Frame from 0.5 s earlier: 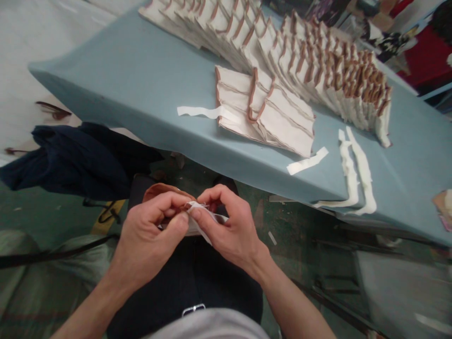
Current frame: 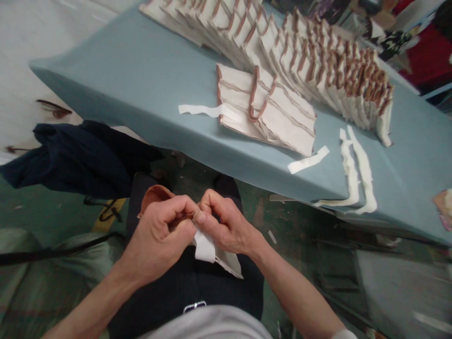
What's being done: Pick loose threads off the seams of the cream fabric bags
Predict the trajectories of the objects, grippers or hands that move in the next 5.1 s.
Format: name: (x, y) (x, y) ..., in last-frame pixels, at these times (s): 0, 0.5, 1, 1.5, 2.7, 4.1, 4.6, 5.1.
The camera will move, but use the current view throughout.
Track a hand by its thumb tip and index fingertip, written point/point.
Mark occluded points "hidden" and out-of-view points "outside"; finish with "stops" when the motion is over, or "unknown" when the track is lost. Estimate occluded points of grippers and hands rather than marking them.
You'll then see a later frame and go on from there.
cream fabric bag with brown trim: (198, 235) (202, 234) (201, 229) (198, 225) (206, 221) (194, 229) (206, 222) (200, 225)
white fabric strip: (205, 247) (204, 234) (199, 239) (199, 240) (207, 246) (204, 264) (214, 255) (221, 261)
left hand: (193, 220)/(194, 232) (195, 210)/(204, 217) (187, 210)/(190, 211) (179, 209)/(193, 210) (203, 218)/(198, 231) (189, 235)/(182, 259) (196, 227)/(190, 250) (207, 233)/(191, 264)
right hand: (188, 217)/(208, 220) (213, 180)/(206, 195) (191, 210)/(210, 213) (185, 221)/(213, 214) (210, 218)/(208, 225) (186, 216)/(213, 232) (189, 207)/(218, 225) (180, 208)/(209, 223)

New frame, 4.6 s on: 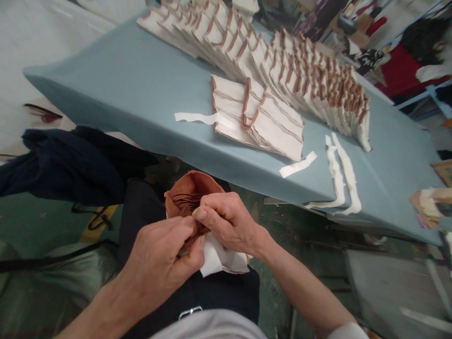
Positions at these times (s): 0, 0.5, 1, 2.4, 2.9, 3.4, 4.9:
cream fabric bag with brown trim: (203, 226) (196, 229) (198, 232) (193, 231) (204, 235) (210, 245) (221, 210)
white fabric strip: (211, 257) (218, 264) (211, 260) hidden hidden (190, 237) (144, 215)
left hand: (193, 231)/(187, 254) (204, 237)/(189, 267) (199, 242)/(181, 264) (251, 301)/(231, 318) (237, 295)/(225, 333) (166, 199)/(154, 224) (148, 197)/(147, 200)
right hand: (187, 211)/(215, 228) (177, 213)/(205, 227) (175, 205)/(197, 229) (268, 297)/(223, 261) (235, 222)/(209, 209) unknown

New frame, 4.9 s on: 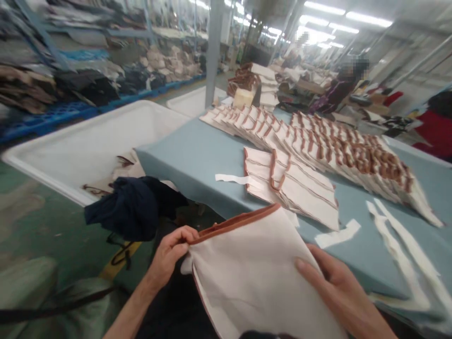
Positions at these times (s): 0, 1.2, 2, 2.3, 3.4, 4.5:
cream fabric bag with brown trim: (258, 278) hidden (143, 145) stops
cream fabric bag with brown trim: (260, 175) (260, 175) (269, 175) (258, 186) (243, 194) (252, 196)
white fabric strip: (235, 179) (235, 179) (235, 179) (230, 189) (213, 206) (230, 249)
small stack of cream bags: (306, 191) (306, 191) (307, 182) (317, 176) (307, 184) (307, 184)
right hand: (289, 256)/(284, 255) (287, 211)/(286, 207) (302, 184)/(296, 188) (322, 174)/(317, 175) (234, 213)/(230, 210) (252, 259)/(241, 257)

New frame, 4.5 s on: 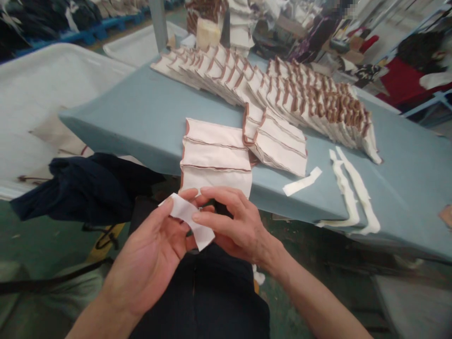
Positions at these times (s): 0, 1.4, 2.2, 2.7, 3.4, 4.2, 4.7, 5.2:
cream fabric bag with brown trim: (216, 158) (216, 158) (216, 158) (216, 158) (216, 158) (217, 159) (215, 234) (195, 227)
white fabric strip: (189, 217) (206, 240) (232, 253) (230, 249) (262, 219) (244, 228) (257, 254) (246, 235)
left hand: (177, 198)/(193, 192) (187, 218)/(184, 238) (230, 263)/(216, 280) (222, 273)/(215, 284) (182, 207)/(182, 206) (190, 168)/(186, 166) (208, 196)/(220, 211) unknown
right hand: (210, 222)/(194, 223) (198, 227)/(210, 250) (239, 196)/(237, 205) (256, 186)/(247, 197) (272, 183)/(268, 193) (246, 207)/(242, 217) (269, 251)/(261, 257) (259, 218)/(254, 219)

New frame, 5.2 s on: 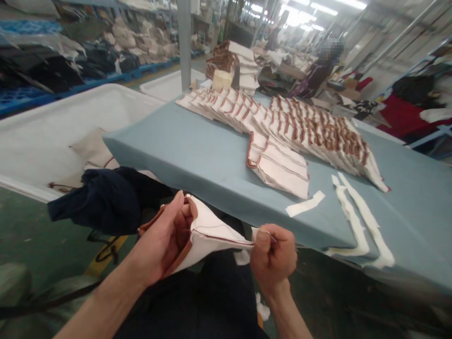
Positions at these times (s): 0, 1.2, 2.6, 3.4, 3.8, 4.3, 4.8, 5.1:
cream fabric bag with brown trim: (205, 234) (206, 236) (197, 236) (205, 248) (202, 244) (198, 237) (199, 244) (199, 241)
white fabric strip: (249, 247) (226, 232) (214, 233) (215, 237) (212, 235) (211, 242) (215, 237) (214, 241)
right hand: (260, 229)/(256, 232) (226, 230)/(225, 234) (207, 241)/(206, 225) (210, 243)/(209, 228) (204, 241)/(206, 227) (205, 242)/(206, 236) (205, 237)/(212, 230) (208, 242)/(210, 235)

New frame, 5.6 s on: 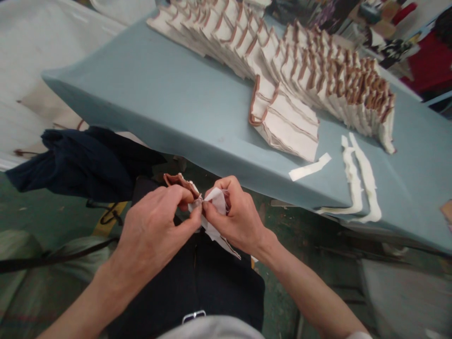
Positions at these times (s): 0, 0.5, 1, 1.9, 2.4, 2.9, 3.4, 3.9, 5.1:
cream fabric bag with brown trim: (201, 213) (204, 214) (207, 214) (201, 215) (201, 213) (206, 214) (204, 216) (199, 206) (193, 220)
white fabric strip: (215, 202) (219, 204) (219, 206) (216, 204) (218, 202) (219, 211) (223, 205) (223, 220) (229, 215)
left hand: (195, 206)/(192, 207) (202, 208)/(200, 214) (205, 209)/(203, 214) (193, 211)/(195, 220) (198, 208)/(198, 220) (201, 213)/(204, 223) (205, 208)/(203, 219) (195, 214)/(196, 227) (199, 219)/(205, 233)
right hand: (205, 205)/(209, 195) (207, 206)/(214, 199) (212, 208)/(213, 200) (208, 207)/(211, 202) (206, 205)/(211, 201) (214, 213)/(211, 209) (208, 205)/(214, 202) (210, 221)/(218, 219) (208, 220)/(219, 215)

